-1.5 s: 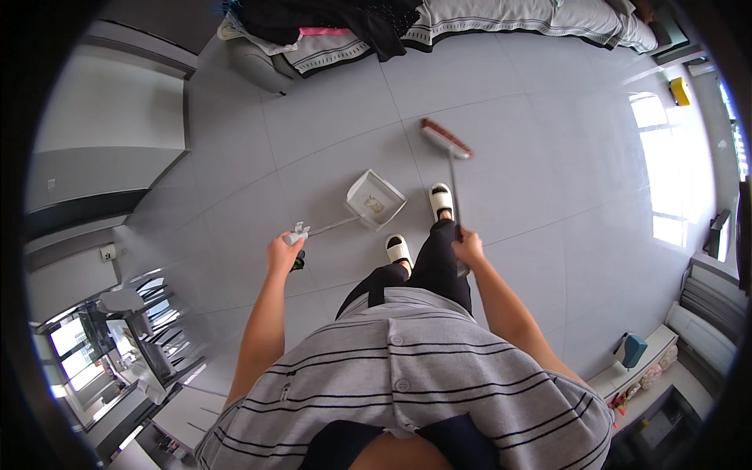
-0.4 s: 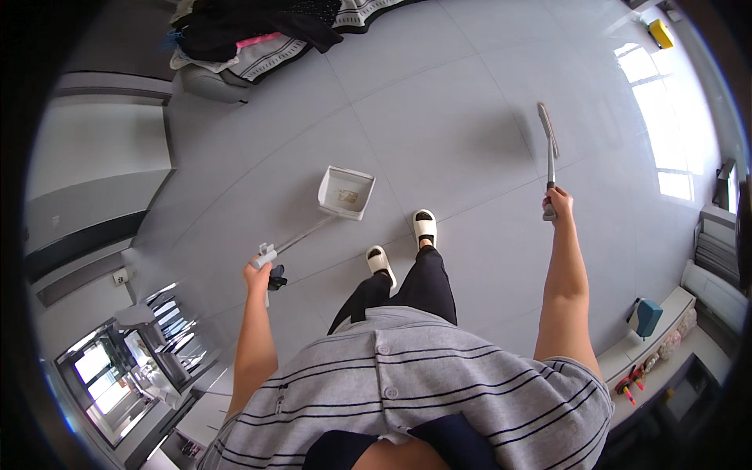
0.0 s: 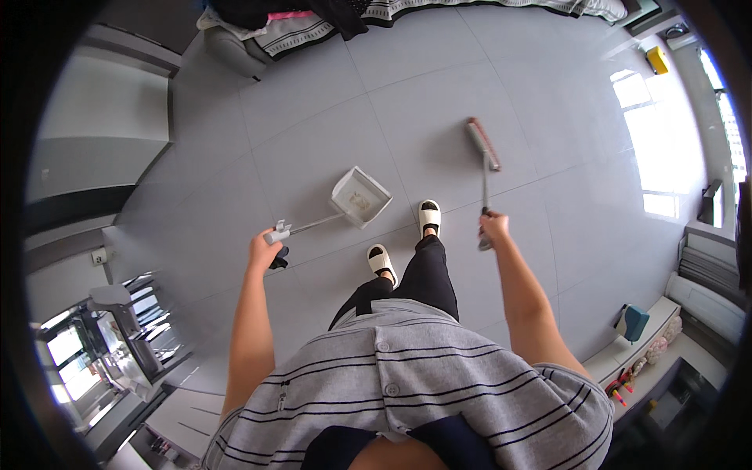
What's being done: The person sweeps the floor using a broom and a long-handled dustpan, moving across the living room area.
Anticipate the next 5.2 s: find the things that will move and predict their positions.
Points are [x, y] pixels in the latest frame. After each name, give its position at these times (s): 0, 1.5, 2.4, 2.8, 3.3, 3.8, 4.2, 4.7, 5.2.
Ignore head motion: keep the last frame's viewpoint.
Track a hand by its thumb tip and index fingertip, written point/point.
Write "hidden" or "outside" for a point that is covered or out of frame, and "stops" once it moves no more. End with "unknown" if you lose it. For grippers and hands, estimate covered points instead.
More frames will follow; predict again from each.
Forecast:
broom with red bristles: [485, 168] [575, 240] [450, 293] [564, 220] [584, 169] [489, 198] [463, 299] [557, 303] [584, 301]
long-handled gray dustpan: [357, 200] [419, 248] [417, 282] [443, 239] [450, 226] [440, 255] [432, 285] [448, 310] [455, 336]
left hand: [281, 242]/[279, 229] [333, 321]/[327, 307] [364, 308]/[359, 293] [366, 304]/[362, 289] [383, 316]/[376, 303] [387, 338]/[378, 328] [383, 334]/[375, 323] [395, 357]/[388, 347] [403, 396]/[394, 386]
right hand: [484, 220]/[482, 219] [561, 261]/[561, 259] [467, 362]/[471, 344] [551, 274]/[552, 265] [576, 193]/[575, 193] [510, 277]/[510, 260] [506, 349]/[501, 331] [549, 344]/[553, 332] [574, 315]/[574, 314]

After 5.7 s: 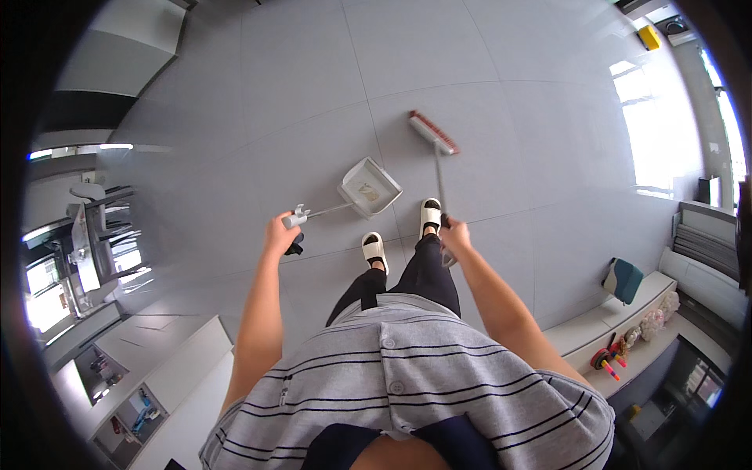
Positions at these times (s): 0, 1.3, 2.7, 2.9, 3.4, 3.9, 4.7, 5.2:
broom with red bristles: [438, 164] [513, 245] [564, 295] [555, 295] [450, 311] [380, 352] [530, 349] [490, 353]
long-handled gray dustpan: [365, 190] [384, 244] [394, 266] [395, 266] [371, 287] [359, 315] [400, 324] [394, 331]
left hand: [294, 228]/[292, 215] [295, 282]/[292, 265] [289, 298]/[287, 285] [290, 299]/[289, 285] [294, 291]/[296, 276] [298, 304]/[303, 292] [310, 346]/[312, 331] [306, 344]/[309, 328]
right hand: [441, 230]/[441, 222] [491, 285]/[490, 285] [541, 313]/[543, 309] [527, 320]/[530, 316] [407, 361]/[420, 356] [352, 402]/[368, 391] [500, 367]/[507, 361] [449, 382]/[454, 379]

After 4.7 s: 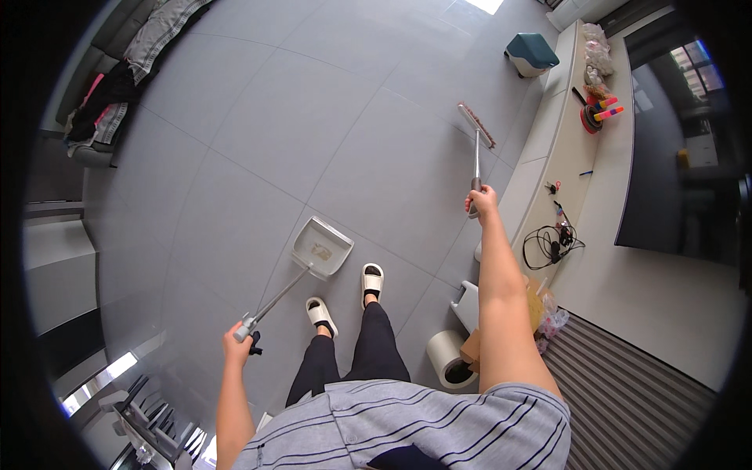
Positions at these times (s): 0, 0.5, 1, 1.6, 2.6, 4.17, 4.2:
broom with red bristles: [477, 149] [445, 195] [337, 332] [444, 317] [391, 382] [458, 272] [459, 268]
long-handled gray dustpan: [320, 250] [320, 261] [298, 316] [318, 329] [333, 349] [299, 305] [299, 305]
left hand: [248, 335]/[243, 320] [246, 336]/[241, 321] [253, 334]/[252, 323] [254, 355]/[253, 341] [261, 353]/[264, 341] [241, 338]/[239, 323] [241, 339]/[239, 324]
right hand: [471, 196]/[477, 187] [445, 267]/[448, 259] [355, 402]/[361, 381] [426, 371]/[431, 356] [375, 448]/[388, 430] [461, 314]/[462, 312] [460, 311]/[461, 309]

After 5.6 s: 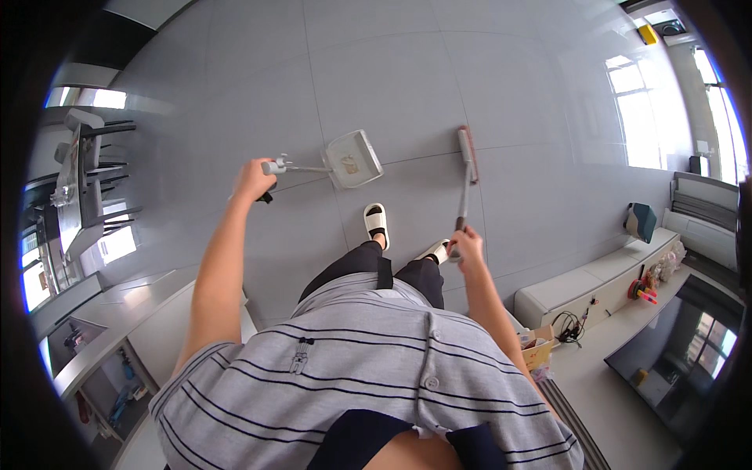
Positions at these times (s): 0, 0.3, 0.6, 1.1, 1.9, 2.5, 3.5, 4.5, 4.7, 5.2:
broom with red bristles: [466, 180] [383, 187] [385, 187] [481, 268] [343, 261] [434, 335] [289, 271] [322, 354] [300, 311] [265, 238]
long-handled gray dustpan: [348, 161] [328, 164] [328, 166] [340, 172] [330, 210] [331, 215] [284, 224] [281, 234] [272, 228] [252, 205]
left hand: [269, 178]/[274, 164] [255, 171]/[261, 158] [251, 185]/[259, 172] [246, 185]/[252, 170] [257, 191]/[265, 178] [242, 197]/[249, 182] [213, 187]/[224, 177] [211, 197]/[219, 186] [212, 189]/[221, 179] [209, 182]/[218, 174]
right hand: [455, 235]/[455, 232] [416, 261]/[419, 240] [439, 285]/[442, 263] [458, 320]/[461, 318] [344, 323]/[346, 309] [387, 362]/[393, 357] [266, 334]/[285, 319] [299, 360]/[299, 359] [266, 323]/[267, 322] [258, 305]/[266, 293]

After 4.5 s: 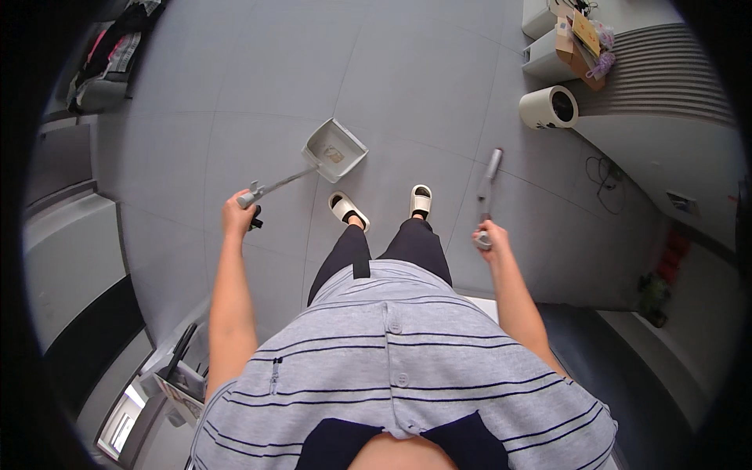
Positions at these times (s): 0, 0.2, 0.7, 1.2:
broom with red bristles: [488, 192] [421, 172] [311, 142] [350, 50]
long-handled gray dustpan: [331, 153] [318, 157] [283, 162] [266, 146]
left hand: [251, 204]/[247, 191] [243, 197]/[243, 184] [238, 199]/[237, 188] [229, 212]/[225, 202]
right hand: [483, 225]/[482, 225] [415, 224]/[415, 224] [376, 188]/[370, 178] [375, 83]/[376, 80]

